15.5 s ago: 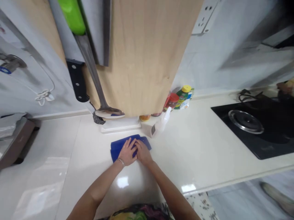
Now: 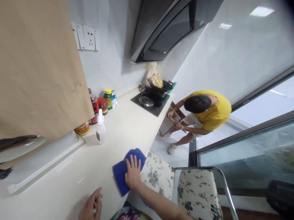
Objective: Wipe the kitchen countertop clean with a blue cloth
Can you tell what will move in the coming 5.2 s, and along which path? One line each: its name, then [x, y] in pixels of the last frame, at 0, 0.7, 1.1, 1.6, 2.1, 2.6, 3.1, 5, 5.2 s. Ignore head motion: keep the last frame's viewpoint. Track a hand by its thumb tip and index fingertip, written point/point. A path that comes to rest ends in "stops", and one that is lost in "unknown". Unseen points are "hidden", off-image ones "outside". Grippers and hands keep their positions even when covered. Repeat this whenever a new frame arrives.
blue cloth: [129, 169] outside [69, 219] [83, 169] [80, 184] outside outside hidden hidden
right hand: [124, 174]/[126, 159] outside [115, 197]/[109, 189] [117, 198]/[110, 194] [118, 197]/[112, 194] outside outside unknown

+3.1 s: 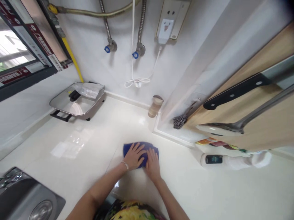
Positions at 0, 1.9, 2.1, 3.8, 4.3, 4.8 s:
blue cloth: [140, 154] [100, 130] [88, 143] hidden hidden [134, 159]
left hand: [142, 159]/[146, 152] [103, 131]/[101, 125] [92, 144]/[89, 138] unknown

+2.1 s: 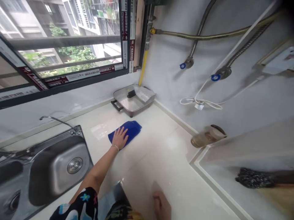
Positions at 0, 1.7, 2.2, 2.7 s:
blue cloth: [125, 133] hidden hidden [163, 175]
right hand: [158, 198]/[153, 198] [155, 191]/[151, 192] [155, 184]/[157, 184] [161, 211]/[162, 207]

